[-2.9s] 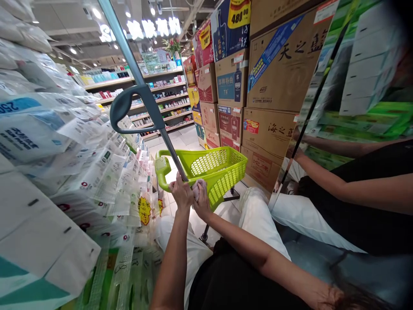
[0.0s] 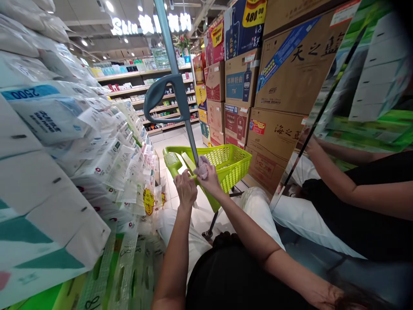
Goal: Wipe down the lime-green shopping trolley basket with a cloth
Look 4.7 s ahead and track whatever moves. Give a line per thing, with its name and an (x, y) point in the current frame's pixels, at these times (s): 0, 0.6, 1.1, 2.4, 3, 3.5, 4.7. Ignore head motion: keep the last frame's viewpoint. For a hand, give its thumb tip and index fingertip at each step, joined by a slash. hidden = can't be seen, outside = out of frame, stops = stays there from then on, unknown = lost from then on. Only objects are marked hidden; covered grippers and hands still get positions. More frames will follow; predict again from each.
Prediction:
pale pink cloth: (202, 168) (204, 173) (203, 172) (197, 151) (202, 163) (212, 176) (229, 160)
left hand: (191, 177)/(191, 171) (190, 179)/(190, 171) (191, 179)/(192, 172) (192, 179)/(192, 172) (183, 173)/(186, 169) (184, 170)/(190, 180) (194, 165)/(196, 165)
right hand: (199, 177)/(201, 164) (199, 177)/(202, 171) (198, 174)/(201, 168) (197, 162)/(197, 157) (201, 174)/(201, 168) (213, 180)/(209, 172) (229, 164)/(226, 153)

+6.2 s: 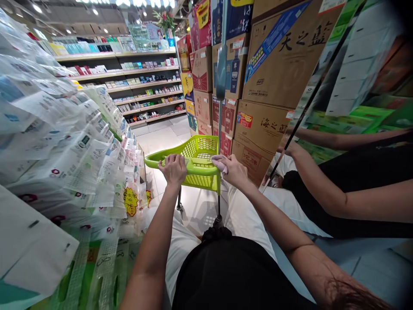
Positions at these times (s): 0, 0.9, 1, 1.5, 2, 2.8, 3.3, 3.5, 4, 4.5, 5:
pale pink cloth: (220, 164) (210, 162) (220, 160) (220, 164) (215, 170) (232, 161) (224, 163) (230, 155) (219, 158) (203, 153) (199, 153)
left hand: (182, 158)/(185, 159) (199, 157)/(193, 160) (201, 158)/(194, 161) (199, 158)/(193, 162) (201, 158)/(195, 161) (200, 158)/(193, 162) (199, 158)/(193, 161) (190, 159)/(188, 162) (188, 162)/(186, 172) (199, 166)/(195, 170) (202, 166)/(194, 164)
right hand: (223, 172)/(217, 163) (215, 164)/(211, 160) (218, 160)/(216, 159) (222, 173)/(220, 159) (218, 177)/(217, 163) (223, 164)/(228, 155) (226, 172)/(222, 159) (232, 161)/(229, 153) (219, 164)/(217, 158) (203, 154)/(204, 153) (197, 157)/(202, 156)

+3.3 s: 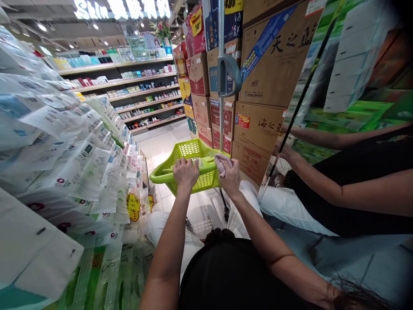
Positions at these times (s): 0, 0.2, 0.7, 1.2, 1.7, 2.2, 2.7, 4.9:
pale pink cloth: (222, 164) (228, 156) (217, 159) (201, 155) (197, 155) (192, 167) (202, 171) (227, 146)
left hand: (198, 160)/(192, 164) (188, 162)/(187, 165) (186, 165)/(185, 174) (198, 168)/(194, 172) (200, 168)/(193, 166) (191, 167)/(184, 165) (186, 167)/(188, 163) (205, 170)/(196, 172)
right hand: (224, 173)/(220, 160) (230, 162)/(227, 154) (218, 166)/(215, 159) (201, 156)/(202, 155) (195, 159)/(200, 158) (195, 170)/(193, 169) (206, 176)/(200, 165) (228, 152)/(230, 148)

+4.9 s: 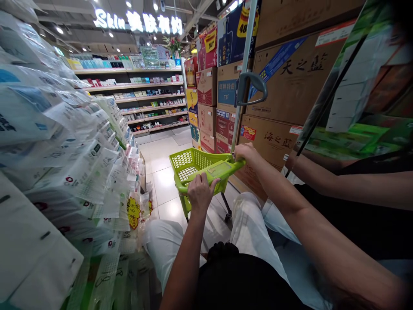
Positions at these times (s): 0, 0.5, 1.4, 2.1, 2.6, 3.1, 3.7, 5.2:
pale pink cloth: (236, 155) (234, 160) (216, 179) (229, 155) (216, 163) (212, 167) (221, 165) (234, 174)
left hand: (215, 178)/(206, 179) (205, 174)/(201, 181) (198, 171)/(199, 185) (201, 174)/(204, 185) (188, 183)/(194, 179) (186, 180)/(194, 182) (205, 180)/(207, 174) (203, 175)/(212, 182)
right hand: (236, 161)/(238, 158) (235, 163)/(230, 159) (218, 187)/(215, 173) (229, 158)/(227, 157) (216, 165)/(213, 164) (214, 173)/(210, 171) (223, 171)/(217, 169) (230, 179)/(232, 166)

